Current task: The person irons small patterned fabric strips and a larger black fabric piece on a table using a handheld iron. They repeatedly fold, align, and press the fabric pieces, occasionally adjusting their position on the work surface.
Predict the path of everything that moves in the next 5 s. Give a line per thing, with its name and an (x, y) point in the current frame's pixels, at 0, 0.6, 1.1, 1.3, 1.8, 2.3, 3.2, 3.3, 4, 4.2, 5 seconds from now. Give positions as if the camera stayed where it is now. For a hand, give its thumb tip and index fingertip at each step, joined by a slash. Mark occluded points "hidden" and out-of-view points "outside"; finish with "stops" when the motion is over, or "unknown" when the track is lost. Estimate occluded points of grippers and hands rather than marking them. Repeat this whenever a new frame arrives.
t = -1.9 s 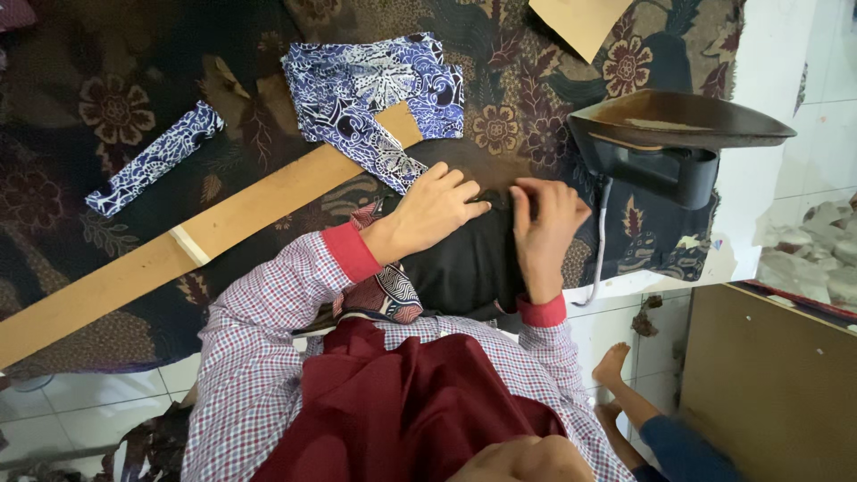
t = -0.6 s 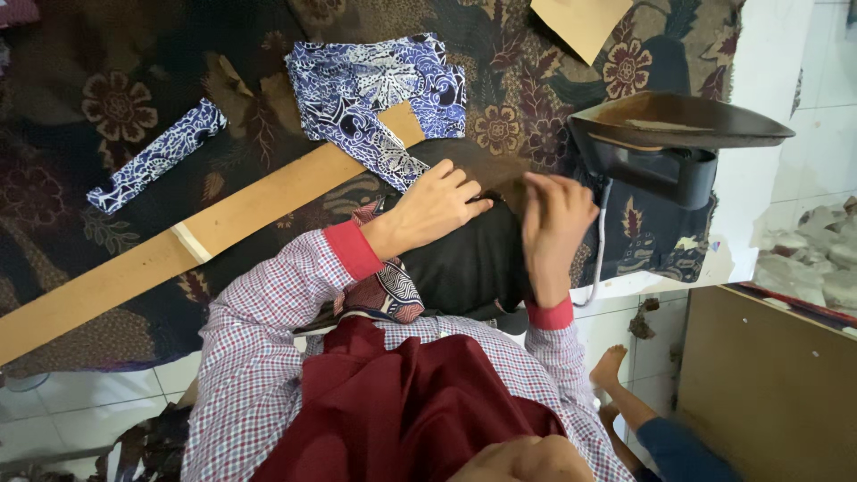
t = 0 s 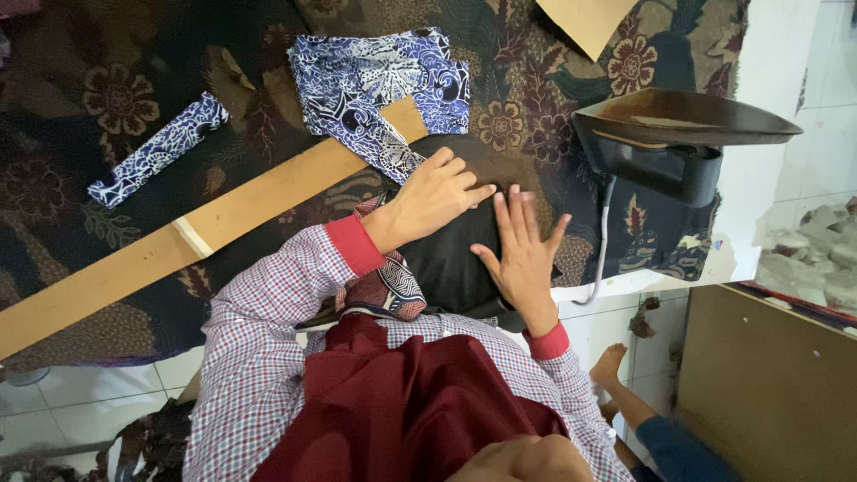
clothes iron: (679, 138) (679, 138) (679, 138) (679, 138) (679, 138) (679, 138) (565, 232) (541, 246) (540, 237) (539, 229) (535, 230)
left hand: (471, 200)/(490, 185) (471, 206)/(468, 190) (470, 199)/(462, 193) (470, 198)/(462, 192) (471, 194)/(460, 191) (467, 189)/(461, 174) (460, 207)/(461, 182) (458, 205)/(460, 183) (442, 199)/(455, 185) (445, 195)/(455, 184) (435, 203)/(443, 180)
right hand: (474, 244)/(502, 196) (477, 242)/(509, 199) (483, 221)/(486, 192) (488, 220)/(496, 188) (465, 244)/(484, 203) (446, 248)/(475, 195) (561, 243)/(599, 236) (533, 255)/(570, 250) (520, 242)/(556, 243) (520, 232)/(557, 232) (519, 246)/(546, 229)

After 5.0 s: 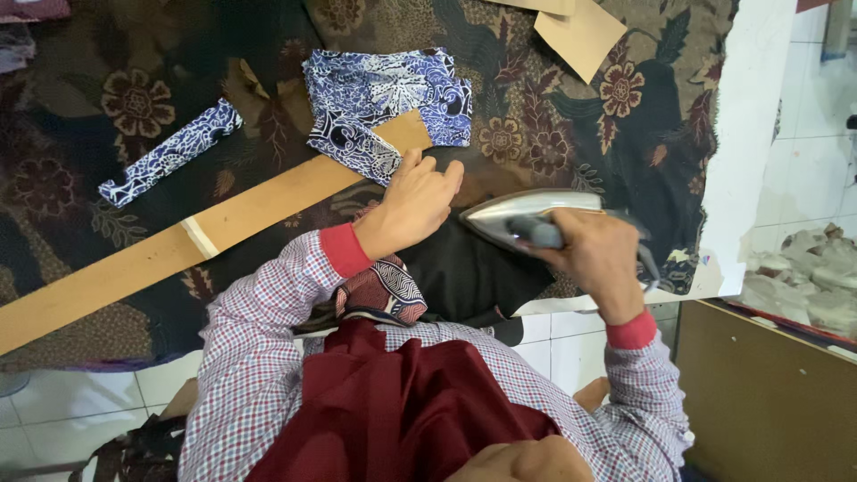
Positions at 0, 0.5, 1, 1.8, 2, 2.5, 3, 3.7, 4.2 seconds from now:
clothes iron: (542, 225) (535, 213) (529, 210) (530, 213) (533, 197) (563, 165) (542, 234) (536, 204) (532, 202)
black garment with maroon batik panel: (449, 270) (453, 268) (452, 261) (454, 262) (454, 255) (461, 250) (450, 253) (449, 250) (450, 242)
left hand: (445, 204)/(453, 181) (431, 199)/(445, 177) (420, 183)/(432, 174) (431, 207)/(431, 183) (441, 208)/(435, 183) (455, 203)/(441, 183) (452, 198)/(442, 184) (448, 191)/(436, 170) (446, 185)/(429, 161)
right hand: (526, 244)/(553, 227) (510, 232)/(541, 217) (506, 228)/(538, 220) (507, 229)/(541, 220) (509, 204)/(547, 201) (540, 162)/(584, 163) (514, 240)/(547, 239) (503, 209)/(541, 207) (508, 212)/(541, 204)

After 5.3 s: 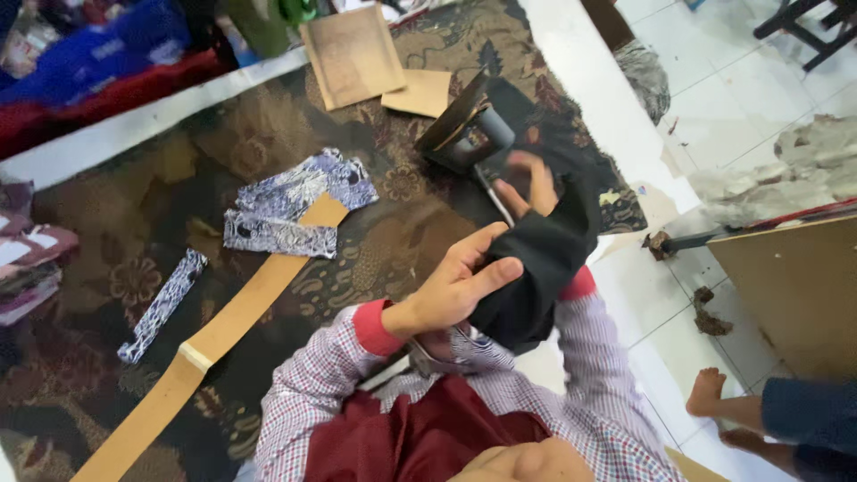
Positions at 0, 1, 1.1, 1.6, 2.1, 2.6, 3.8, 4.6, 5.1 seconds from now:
black garment with maroon batik panel: (525, 274) (819, 262) (812, 168) outside outside hidden hidden hidden hidden
blue patterned fabric strip: (280, 236) (280, 236) (280, 236) (280, 236) (280, 236) (280, 236) (378, 279) (399, 291) (397, 291)
left hand: (512, 267)/(526, 245) (462, 311)/(475, 294) (400, 301)/(403, 285) (274, 347)/(264, 335) (260, 320)/(246, 310) (309, 299)/(301, 286) (365, 313)/(366, 302) (381, 323)/(378, 313) (377, 313)/(373, 309)
right hand: (497, 198)/(520, 167) outside outside outside outside (553, 233)/(538, 219) (433, 284)/(419, 280) (447, 287)/(434, 279) (437, 278)/(435, 272)

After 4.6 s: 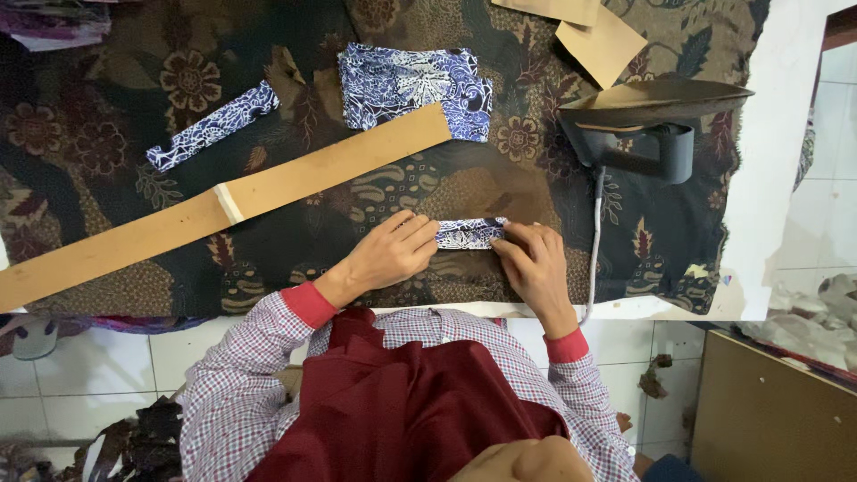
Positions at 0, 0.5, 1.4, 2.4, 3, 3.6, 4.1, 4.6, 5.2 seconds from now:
clothes iron: (647, 125) (647, 125) (647, 125) (645, 131) (530, 249) (521, 242) stops
blue patterned fabric strip: (462, 234) (459, 233) (458, 236) (452, 236) (455, 236) (426, 236) (430, 236) stops
left hand: (424, 252)/(427, 241) (424, 239)/(423, 233) (425, 232)/(421, 229) (441, 251)/(466, 229) (430, 245)/(447, 229) (415, 247)/(398, 229) (417, 248)/(406, 227) (418, 248)/(407, 223) (417, 239)/(412, 233)
right hand: (501, 252)/(497, 240) (498, 239)/(500, 232) (495, 233)/(510, 235) (626, 162)/(646, 153) (518, 266)/(539, 251) (510, 263)/(532, 244) stops

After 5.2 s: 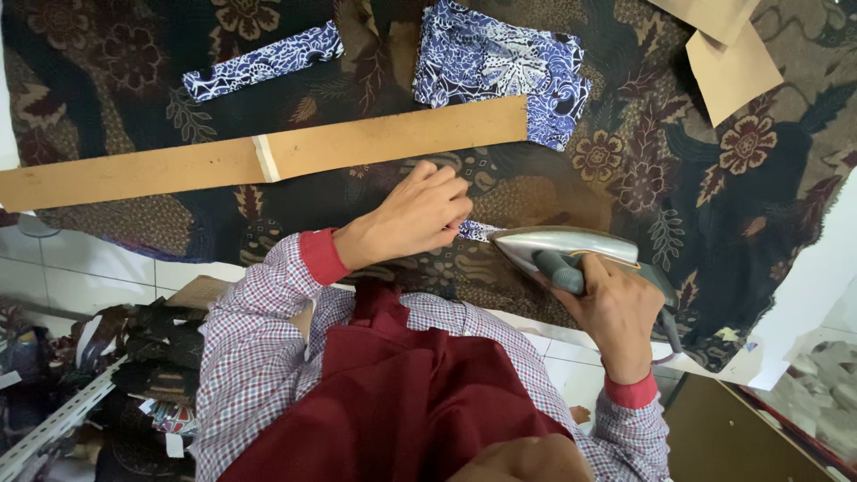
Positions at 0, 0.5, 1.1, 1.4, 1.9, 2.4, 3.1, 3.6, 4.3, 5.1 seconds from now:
clothes iron: (568, 262) (569, 263) (520, 248) (507, 243) (520, 240) (571, 255) (767, 228) (765, 215) (775, 205) (775, 205)
blue patterned fabric strip: (477, 232) (471, 231) (448, 220) (444, 217) (438, 211) (481, 229) (509, 235) (339, 54) (272, 41) (254, 44)
left hand: (457, 228)/(454, 222) (443, 221)/(447, 206) (440, 218)/(446, 198) (426, 207)/(424, 195) (438, 233)/(433, 225) (462, 220)/(458, 212) (473, 221)/(481, 215) (290, 76)/(286, 60) (223, 48)/(209, 37) (478, 44)/(492, 23)
right hand: (550, 283)/(582, 270) (553, 283)/(581, 267) (500, 271)/(528, 260) (484, 267)/(515, 255) (499, 265)/(531, 253) (552, 275)/(584, 269) (794, 262)/(770, 243) (725, 250)/(776, 244) (700, 265)/(757, 266) (497, 149)/(514, 89)

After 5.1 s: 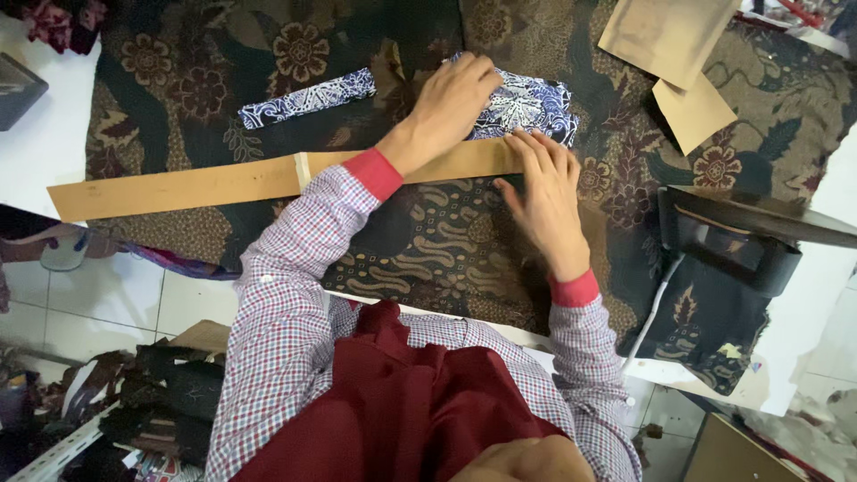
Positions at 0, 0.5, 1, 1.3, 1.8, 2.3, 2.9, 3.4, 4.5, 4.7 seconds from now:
long cardboard strip: (295, 175) (295, 175) (295, 175) (295, 175) (295, 175) (295, 175) (295, 175) (295, 175) (340, 222) (347, 223)
stack of blue patterned fabric pieces: (516, 107) (518, 114) (521, 103) (522, 92) (560, 31) (561, 38) (575, 76) stops
blue patterned fabric rectangle: hidden hidden hidden hidden hidden (561, 56) (573, 92) (495, 247) (506, 253) (506, 253)
left hand: (484, 102)/(496, 87) (502, 101)/(493, 88) (498, 90)/(485, 84) (495, 80)/(489, 68) (524, 93)/(539, 69) (532, 71)/(528, 65) (546, 100)/(541, 98) (485, 270)/(503, 257) (468, 227)/(471, 215) (443, 229)/(446, 209)
right hand: (503, 181)/(516, 131) (552, 214)/(569, 185) (535, 128)/(551, 75) (520, 105)/(548, 68) (560, 125)/(584, 90) (568, 245)/(585, 222) (569, 245)/(582, 217) (545, 245)/(576, 211) (551, 252)/(559, 241) (560, 262)/(567, 257)

